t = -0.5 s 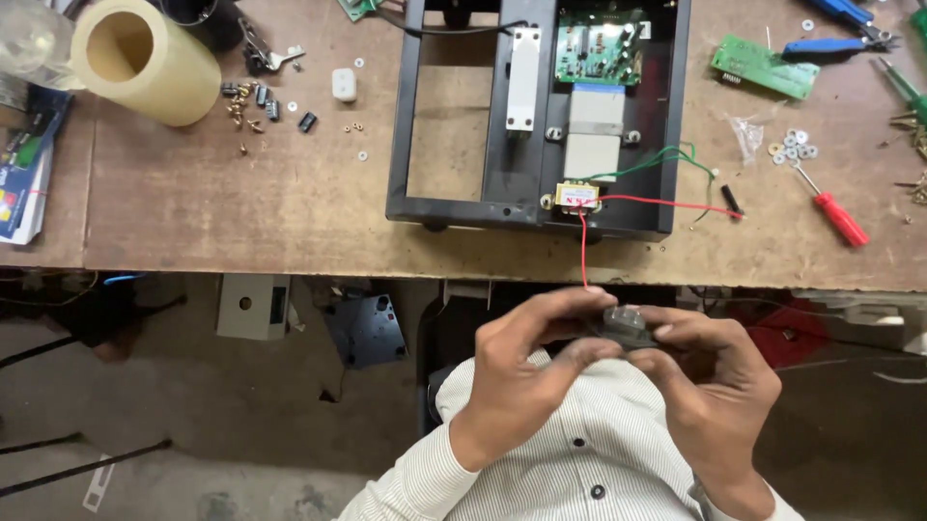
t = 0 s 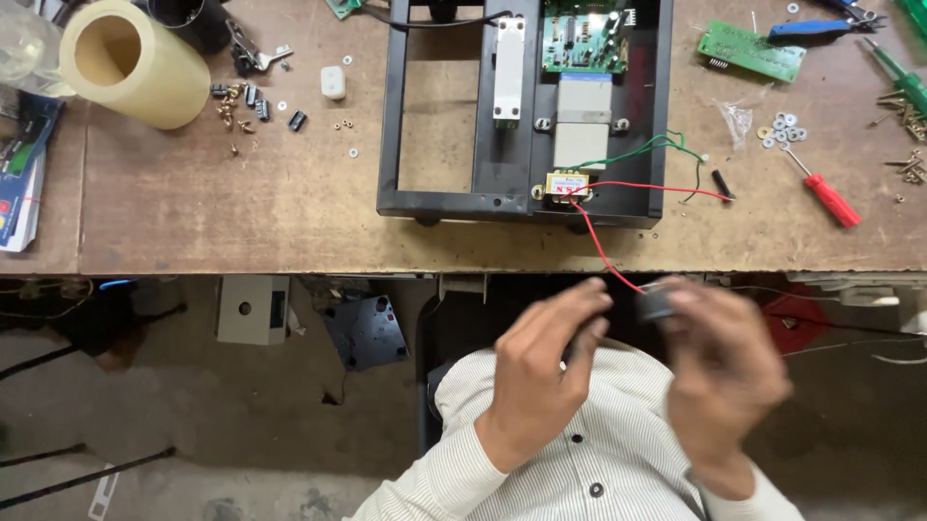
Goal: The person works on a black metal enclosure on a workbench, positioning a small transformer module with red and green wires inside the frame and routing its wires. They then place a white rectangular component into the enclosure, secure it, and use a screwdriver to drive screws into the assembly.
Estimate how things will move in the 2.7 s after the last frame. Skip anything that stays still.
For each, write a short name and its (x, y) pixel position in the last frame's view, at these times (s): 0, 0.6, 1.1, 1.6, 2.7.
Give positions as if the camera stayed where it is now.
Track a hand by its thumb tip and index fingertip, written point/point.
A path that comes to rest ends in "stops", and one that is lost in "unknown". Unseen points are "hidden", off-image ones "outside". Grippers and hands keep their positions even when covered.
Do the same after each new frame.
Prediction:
small black power socket: (656, 304) (639, 259) (627, 254) (621, 226) (627, 186)
black metal enclosure: (527, 98) (527, 98) (527, 98) (527, 98) (510, 87)
red transformer wire: (601, 252) (557, 199) (522, 175) stops
left hand: (593, 317)/(598, 296) (570, 230)/(559, 226) (594, 268)/(603, 251) (594, 222)/(608, 199) (609, 215)/(612, 169)
right hand: (661, 313)/(663, 299) (660, 270)/(670, 255) (652, 270)/(656, 262) (645, 245)/(644, 231) (909, 159)/(918, 152)

